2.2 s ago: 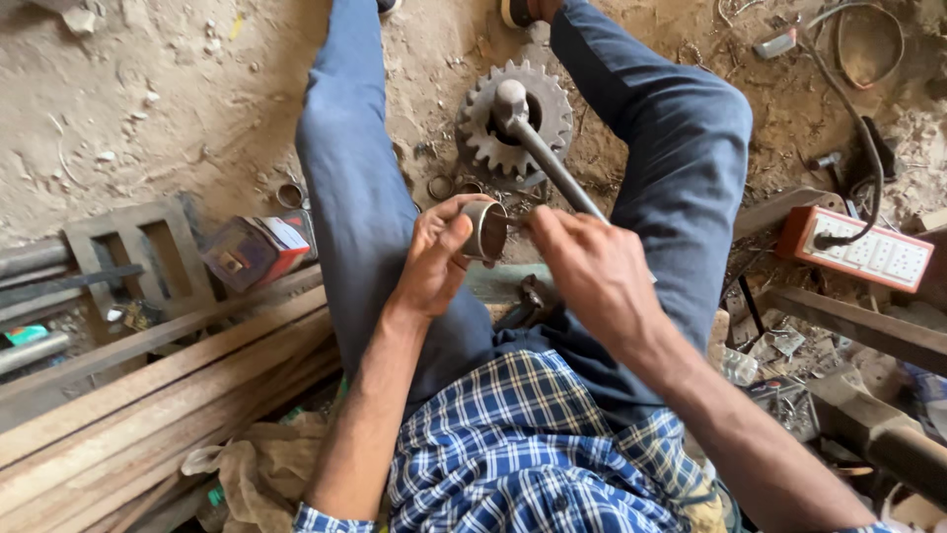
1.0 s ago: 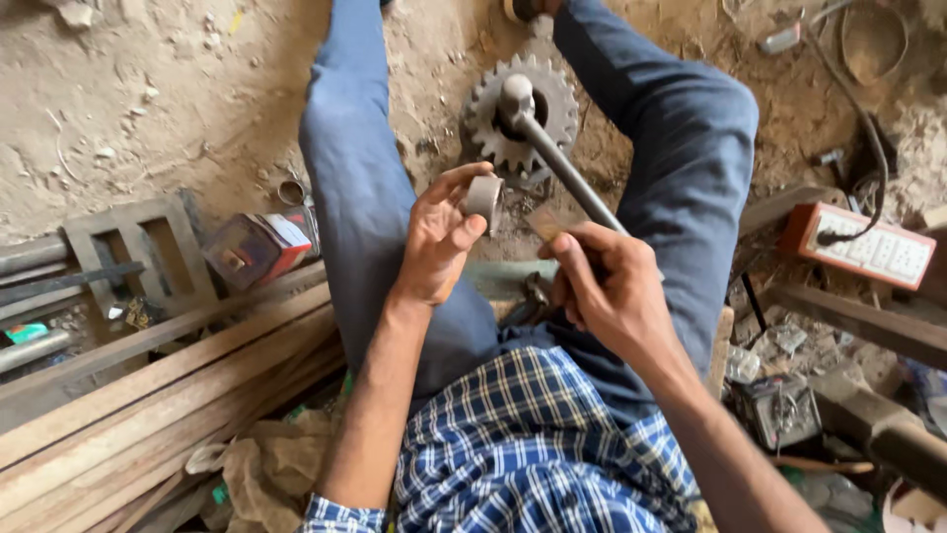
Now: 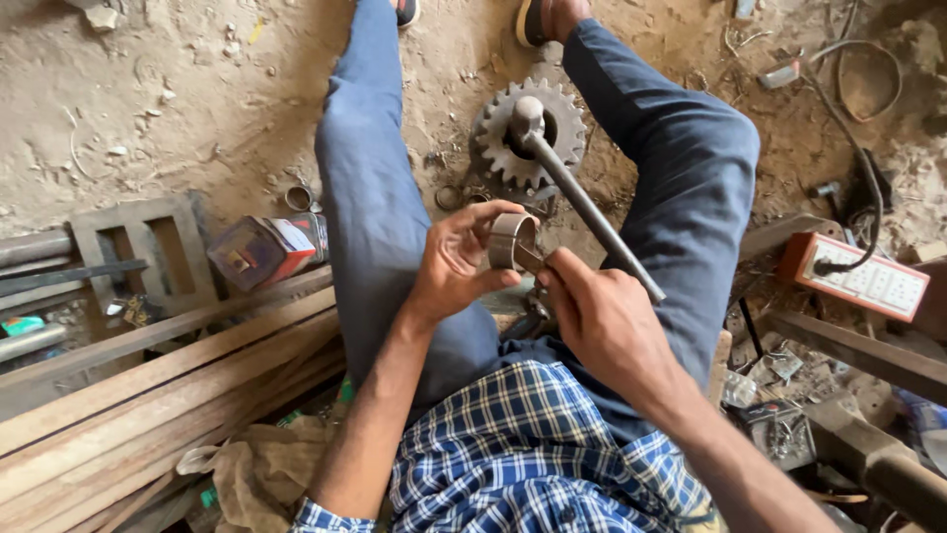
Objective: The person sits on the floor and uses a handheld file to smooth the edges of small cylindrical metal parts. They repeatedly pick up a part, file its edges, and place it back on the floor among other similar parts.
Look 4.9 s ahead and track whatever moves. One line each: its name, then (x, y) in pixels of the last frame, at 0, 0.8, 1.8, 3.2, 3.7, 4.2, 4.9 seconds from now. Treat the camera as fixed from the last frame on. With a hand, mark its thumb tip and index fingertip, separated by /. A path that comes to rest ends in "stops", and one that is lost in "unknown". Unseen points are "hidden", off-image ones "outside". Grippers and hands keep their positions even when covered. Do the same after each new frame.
small flat yellowish file: (531, 259) (527, 259) (630, 175) hidden (494, 178) (501, 255) (504, 289)
short metal pipe ring: (513, 241) (511, 274) (273, 222) (240, 266) stops
short metal pipe ring: hidden hidden hidden hidden (300, 220) (440, 241) (480, 275)
left hand: (516, 282)/(518, 206) (490, 260)/(528, 260) (290, 236)/(248, 210) (348, 222)/(315, 203) (314, 213)/(295, 205) (409, 209)/(444, 225) (445, 247)/(470, 259)
right hand: (538, 271)/(548, 276) (573, 271)/(569, 254) (636, 185)/(635, 202) (516, 207)/(528, 202) (502, 181)/(510, 177) (528, 286)/(520, 261) (506, 299)/(517, 296)

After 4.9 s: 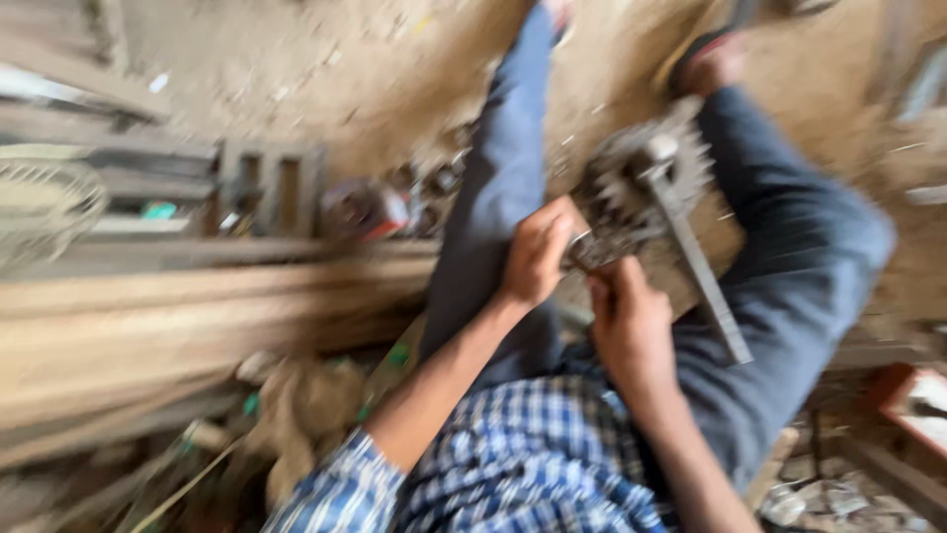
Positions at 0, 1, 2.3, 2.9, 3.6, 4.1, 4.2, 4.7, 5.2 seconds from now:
small flat yellowish file: (595, 269) (580, 251) (581, 265) (594, 258) (610, 250) (618, 246) (619, 246) (598, 260) (601, 256)
short metal pipe ring: (580, 249) (556, 218) (591, 235) (585, 244) (576, 250) (601, 258) (606, 231) (611, 226) (584, 237)
left hand: (562, 214)/(574, 234) (564, 222)/(562, 203) (587, 215)/(601, 228) (581, 226)/(597, 232) (571, 217)/(591, 234) (592, 220)/(608, 237) (590, 213)/(610, 234) (601, 202)/(617, 217) (593, 242)/(599, 224)
right hand: (593, 279)/(603, 279) (578, 291)/(594, 286) (607, 302)/(606, 285) (602, 289)/(594, 273) (608, 265)/(602, 289) (616, 283)/(609, 284) (617, 279)/(612, 283) (598, 275)/(591, 295) (618, 274)/(618, 281)

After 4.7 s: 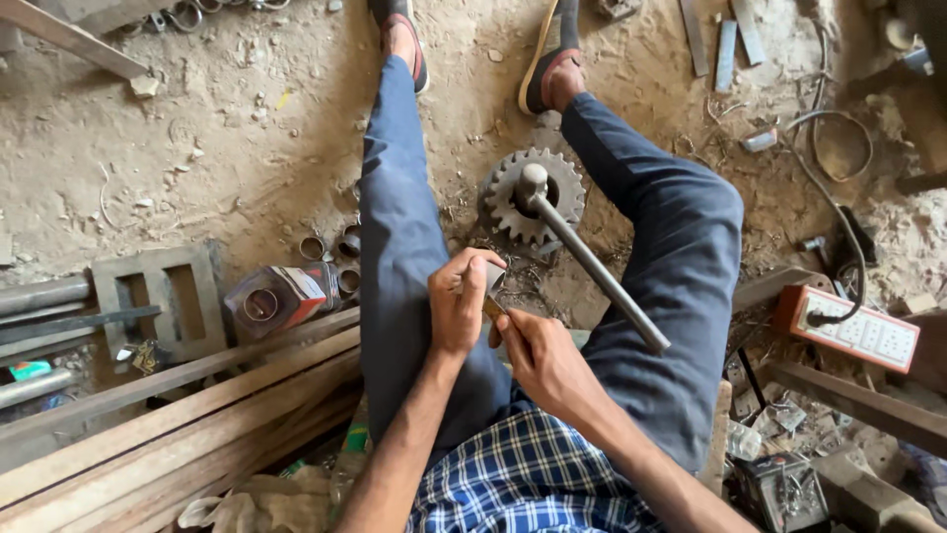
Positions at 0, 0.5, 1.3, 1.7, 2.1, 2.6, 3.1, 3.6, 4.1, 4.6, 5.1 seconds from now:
small flat yellowish file: (493, 309) (493, 306) (504, 286) (489, 317) (524, 291) (572, 256) (540, 261) (521, 287) (517, 295) (527, 283) (541, 294)
short metal pipe ring: (491, 275) (470, 296) (485, 298) (471, 291) (479, 270) (492, 263) (486, 280) (491, 275) (493, 280) (496, 278) (502, 291)
left hand: (474, 258)/(495, 265) (479, 299)/(480, 279) (479, 270)/(494, 281) (463, 280)/(481, 264) (460, 253)/(484, 251) (509, 286)/(478, 229) (513, 297)/(484, 246) (516, 300)/(485, 246) (517, 308)/(495, 256) (520, 311)/(500, 246) (508, 312)/(517, 270)
right hand: (497, 324)/(498, 344) (515, 316)/(515, 325) (512, 304)/(534, 287) (509, 315)/(516, 329) (564, 295)/(564, 292) (587, 273)/(579, 274) (562, 271)/(561, 259) (543, 297)/(543, 284) (541, 308)/(537, 297) (542, 295)/(538, 286) (547, 293)/(541, 314)

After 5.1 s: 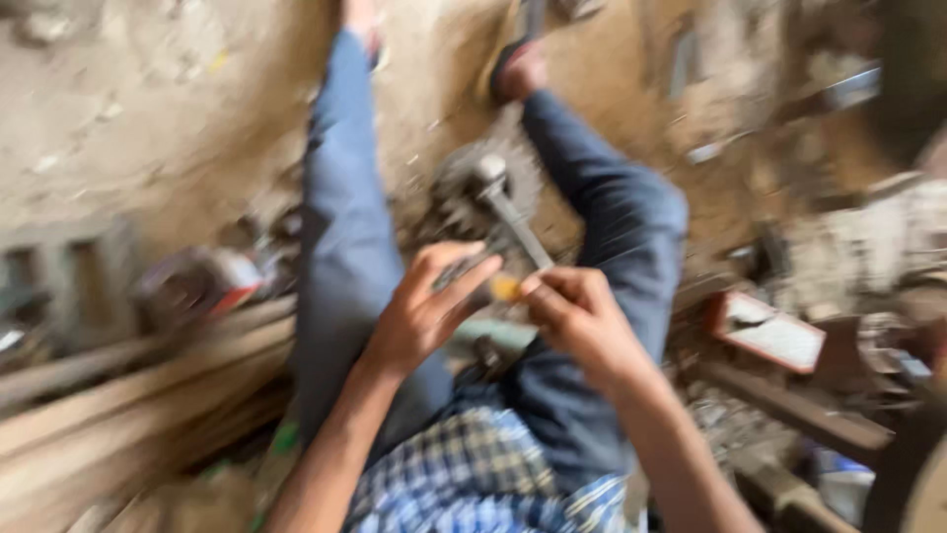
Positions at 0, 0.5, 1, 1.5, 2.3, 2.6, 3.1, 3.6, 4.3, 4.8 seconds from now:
small flat yellowish file: (507, 289) (522, 299) (539, 352) (529, 395) (531, 311) (522, 300) (525, 295) (537, 280) (526, 274) (512, 290)
short metal pipe ring: (468, 283) (490, 320) (512, 353) (507, 393) (495, 315) (501, 325) (495, 305) (495, 269) (500, 277) (497, 297)
left hand: (472, 305)/(485, 262) (495, 352)/(510, 286) (500, 377)/(531, 368) (508, 404)/(531, 397) (481, 308)/(494, 288) (479, 308)/(503, 300) (488, 307)/(499, 273) (485, 270)/(490, 227) (512, 313)/(509, 243) (505, 295)/(520, 284)
right hand: (514, 288)/(506, 309) (529, 319)/(546, 318) (550, 343)/(562, 393) (541, 380)/(563, 416) (560, 335)/(548, 274) (569, 322)/(547, 281) (560, 311)/(551, 288) (555, 292)/(554, 285) (527, 284)/(532, 266) (518, 304)/(521, 284)

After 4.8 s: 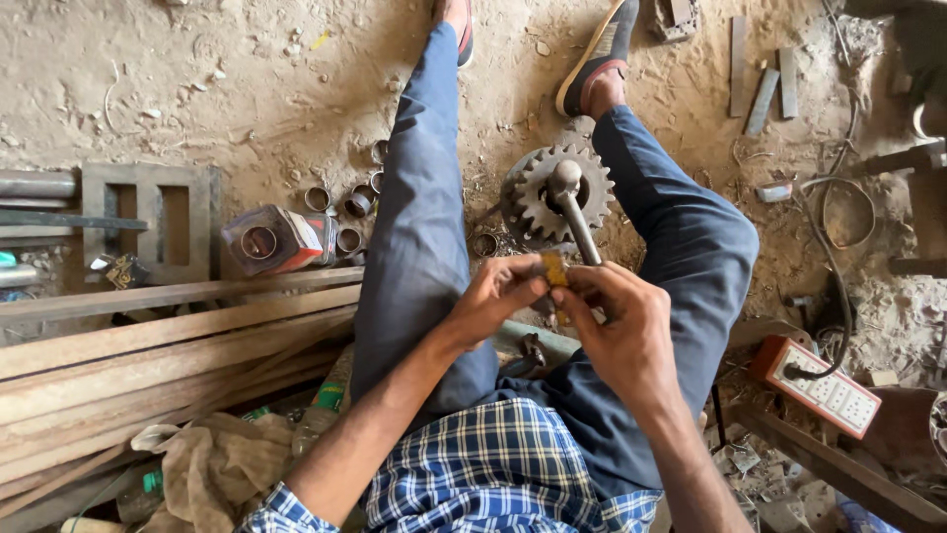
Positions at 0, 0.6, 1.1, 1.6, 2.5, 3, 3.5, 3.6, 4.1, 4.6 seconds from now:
small flat yellowish file: (556, 281) (578, 264) (592, 276) (579, 264) (568, 308) (637, 272) (547, 292) (548, 281) (539, 288) (583, 284)
short metal pipe ring: (539, 289) (553, 292) (546, 268) (545, 270) (553, 284) (527, 269) (526, 301) (525, 293) (554, 281) (544, 266)
left hand: (547, 287)/(561, 280) (562, 333)/(565, 267) (548, 307)/(545, 238) (548, 307)/(550, 237) (556, 322)/(563, 257) (503, 259)/(533, 246) (520, 263)/(543, 286) (512, 263)/(537, 269) (559, 315)/(561, 257) (549, 303)/(545, 237)
right hand: (560, 295)/(566, 277) (578, 277)/(584, 261) (594, 295)/(596, 279) (598, 286)/(596, 266) (575, 326)/(574, 324) (662, 291)/(655, 275) (572, 315)/(555, 284) (582, 307)/(557, 272) (562, 321)/(558, 313) (600, 304)/(593, 296)

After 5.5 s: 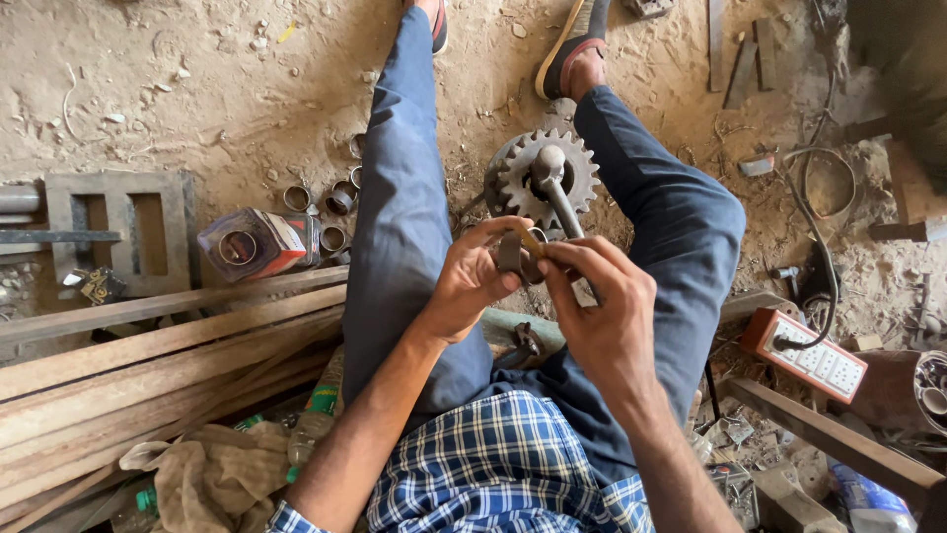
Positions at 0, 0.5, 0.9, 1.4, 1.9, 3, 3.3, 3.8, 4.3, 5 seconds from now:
small flat yellowish file: (534, 246) (553, 232) (568, 227) (558, 240) (522, 255) (544, 250) (560, 271) (567, 254) (553, 245) (547, 253)
short metal pipe ring: (521, 255) (533, 269) (539, 265) (537, 264) (525, 247) (532, 265) (537, 254) (544, 259) (532, 260) (529, 246)
left hand: (519, 281)/(526, 222) (532, 301)/(539, 236) (544, 303)/(542, 231) (542, 300)/(541, 234) (518, 266)/(537, 227) (517, 271)/(539, 237) (538, 288)/(532, 227) (544, 286)/(551, 228) (534, 285)/(537, 228) (531, 274)/(532, 215)
right hand: (544, 265)/(544, 248) (564, 253)/(568, 236) (571, 252)/(573, 237) (563, 265)/(563, 251) (547, 271)/(550, 254) (559, 266)/(558, 251) (566, 291)/(565, 276) (576, 271)/(584, 257) (561, 267)/(568, 250) (550, 276)/(557, 260)

